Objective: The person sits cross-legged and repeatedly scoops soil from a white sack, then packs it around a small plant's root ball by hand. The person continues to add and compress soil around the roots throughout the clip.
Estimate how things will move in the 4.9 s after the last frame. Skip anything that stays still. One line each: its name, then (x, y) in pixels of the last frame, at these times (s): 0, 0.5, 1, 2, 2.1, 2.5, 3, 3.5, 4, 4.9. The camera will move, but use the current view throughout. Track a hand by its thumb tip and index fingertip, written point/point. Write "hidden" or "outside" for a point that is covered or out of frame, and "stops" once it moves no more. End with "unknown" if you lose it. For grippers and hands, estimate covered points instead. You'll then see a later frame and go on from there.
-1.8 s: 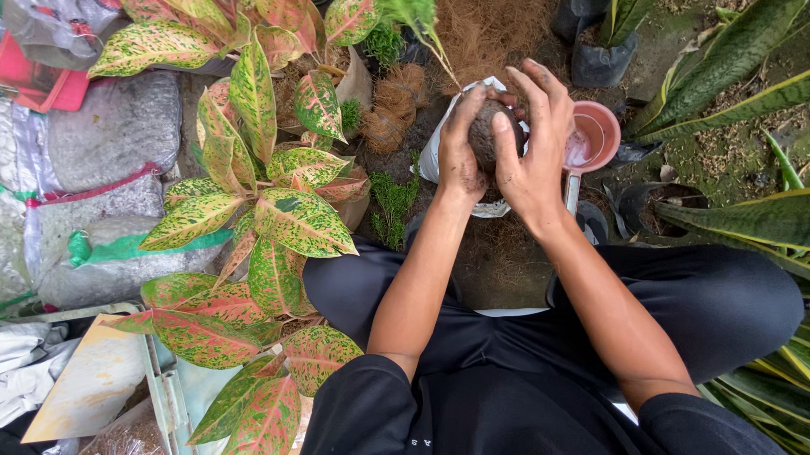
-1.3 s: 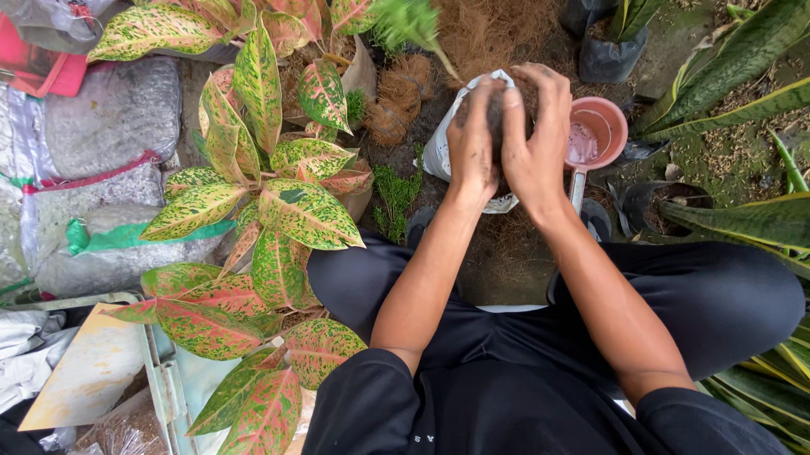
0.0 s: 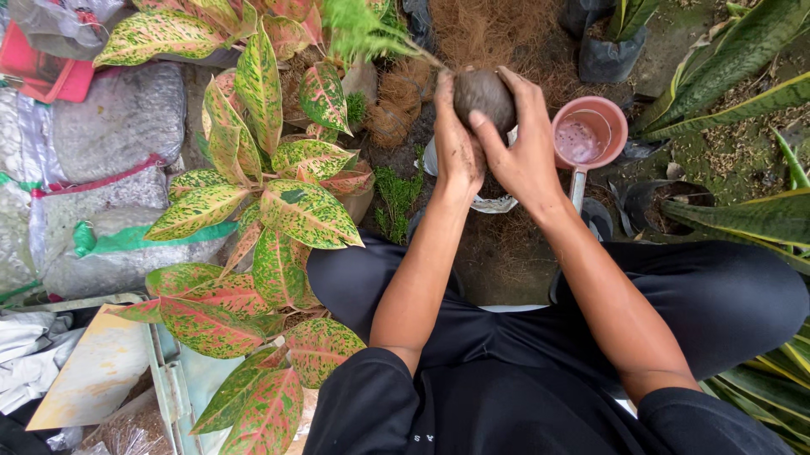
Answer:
small green plant with soil root ball: (482, 101) (478, 117) (505, 128) (509, 124) (509, 125) (491, 104) (483, 119) (507, 125) (487, 112) (485, 102)
left hand: (442, 84)/(476, 75) (449, 79)/(487, 70) (507, 106)/(520, 105) (496, 107)/(510, 103) (500, 107)/(514, 105) (450, 86)/(485, 73) (438, 87)/(492, 78) (499, 98)/(512, 95) (428, 75)/(478, 58) (442, 85)/(472, 68)
right hand: (479, 117)/(505, 74) (501, 110)/(525, 70) (531, 99)/(524, 80) (523, 97)/(524, 76) (529, 98)/(523, 82) (479, 120)/(514, 73) (491, 116)/(512, 71) (526, 98)/(518, 77) (496, 107)/(502, 74) (475, 124)/(510, 71)

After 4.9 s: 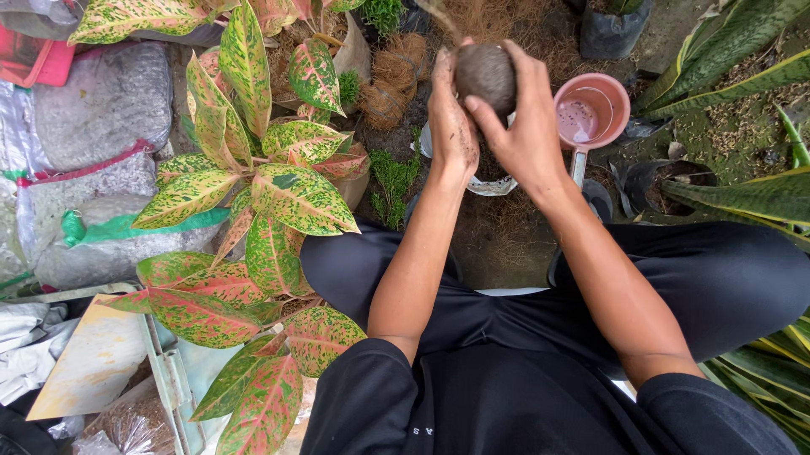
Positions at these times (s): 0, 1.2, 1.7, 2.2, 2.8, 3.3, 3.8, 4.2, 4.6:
small green plant with soil root ball: (483, 80) (495, 84) (485, 88) (511, 102) (490, 93) (492, 104) (504, 86) (495, 104) (488, 80)
left hand: (438, 61)/(470, 43) (461, 60)/(486, 52) (428, 55)/(495, 33) (504, 76)/(518, 69) (423, 58)/(477, 28) (471, 63)/(491, 64) (426, 55)/(489, 37) (482, 69)/(502, 64) (452, 63)/(484, 49)
right hand: (473, 103)/(510, 45) (501, 76)/(524, 38) (490, 97)/(514, 50) (528, 72)/(528, 43) (519, 66)/(509, 46) (522, 81)/(530, 36) (522, 66)/(530, 36) (518, 80)/(532, 39) (486, 91)/(508, 48)

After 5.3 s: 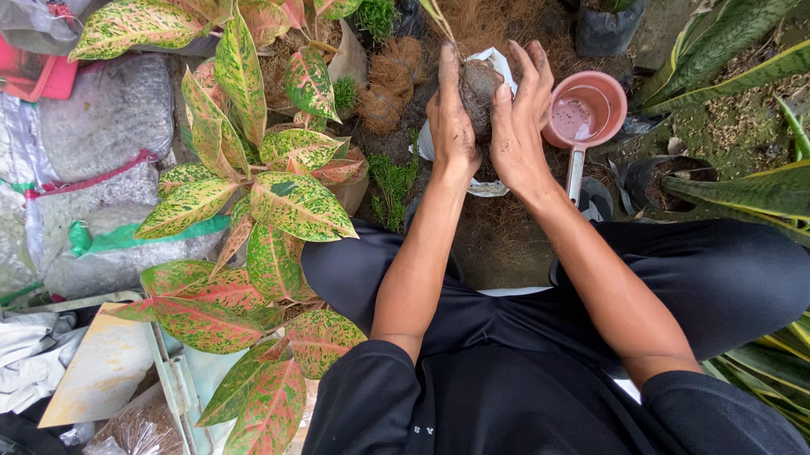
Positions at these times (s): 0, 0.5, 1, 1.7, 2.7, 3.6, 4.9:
small green plant with soil root ball: (480, 94) (500, 92) (508, 103) (538, 97) (532, 106) (525, 123) (484, 140)
left hand: (445, 63)/(477, 53) (432, 70)/(461, 44) (453, 77)/(494, 69) (498, 151)/(480, 111) (502, 145)/(491, 127) (477, 123)/(466, 137) (454, 114)/(476, 126)
right hand: (502, 91)/(517, 46) (544, 64)/(508, 57) (556, 69)/(515, 66) (579, 54)/(529, 61) (562, 61)/(522, 73) (548, 98)/(520, 106) (494, 122)/(500, 114)

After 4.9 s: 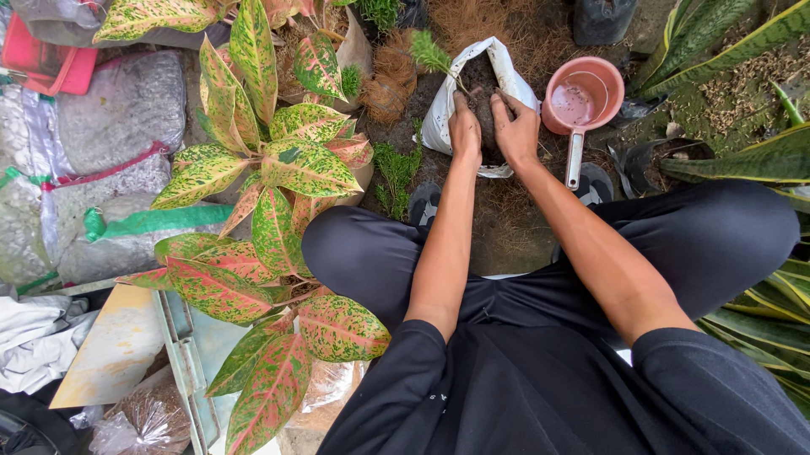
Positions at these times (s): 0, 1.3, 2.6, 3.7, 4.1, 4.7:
left hand: (457, 95)/(478, 106) (473, 78)/(492, 80) (481, 90)/(492, 105) (492, 88)/(500, 96) (471, 78)/(480, 75) (473, 89)/(489, 93)
right hand: (495, 99)/(501, 93) (504, 91)/(494, 97) (510, 84)/(500, 98) (525, 80)/(515, 88) (502, 87)/(490, 108) (496, 97)/(496, 110)

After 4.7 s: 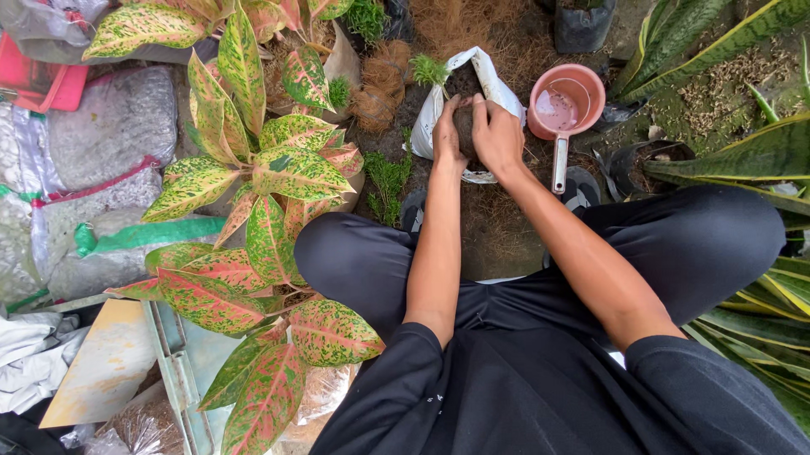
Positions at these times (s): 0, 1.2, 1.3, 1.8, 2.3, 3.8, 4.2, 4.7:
small green plant with soil root ball: (468, 125) (474, 122) (475, 123) (482, 122) stops
left hand: (458, 96)/(474, 99) (468, 104)/(480, 97) (469, 101)/(483, 97) (445, 81)/(459, 80) (461, 87)/(483, 90) (442, 87)/(470, 75) (442, 79)/(486, 89) (418, 84)/(440, 75)
right hand: (480, 102)/(481, 115) (481, 99)/(491, 78) (481, 104)/(488, 82) (495, 85)/(476, 96) (494, 86)/(500, 73) (508, 83)/(507, 71) (514, 71)/(491, 76) (500, 97)/(475, 100)

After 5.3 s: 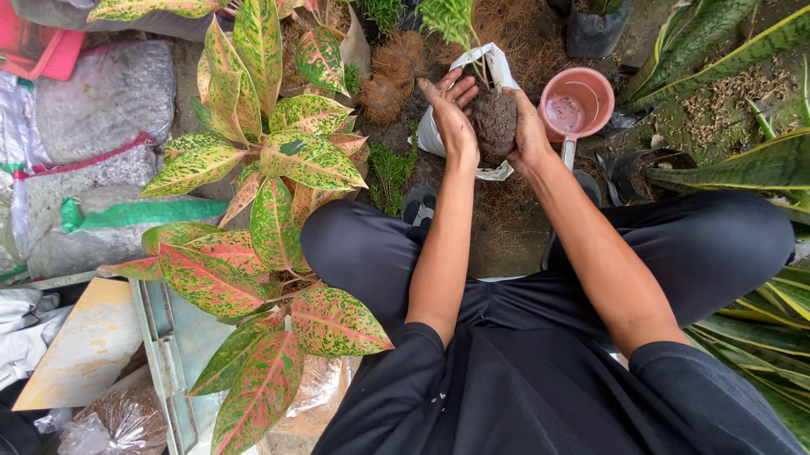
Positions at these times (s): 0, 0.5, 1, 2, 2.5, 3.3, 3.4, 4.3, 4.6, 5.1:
small green plant with soil root ball: (494, 119) (491, 121) (487, 115) (485, 115) (501, 123) (490, 109) (495, 104) (501, 97) (510, 93) (508, 90)
left hand: (423, 84)/(461, 71) (434, 80)/(460, 74) (434, 86)/(453, 84) (471, 71)/(485, 81) (495, 82)/(508, 84) (473, 81)/(490, 68) (476, 83)/(499, 78) (472, 78)/(480, 61) (498, 81)/(500, 65) (487, 81)/(495, 70)
right hand: (514, 87)/(492, 87) (512, 92)/(495, 95) (509, 95)/(499, 100) (536, 81)/(528, 75) (531, 84)/(500, 92) (511, 80)/(535, 49) (497, 87)/(515, 58) (522, 65)/(517, 63) (522, 73)/(516, 71) (520, 73)/(510, 69)

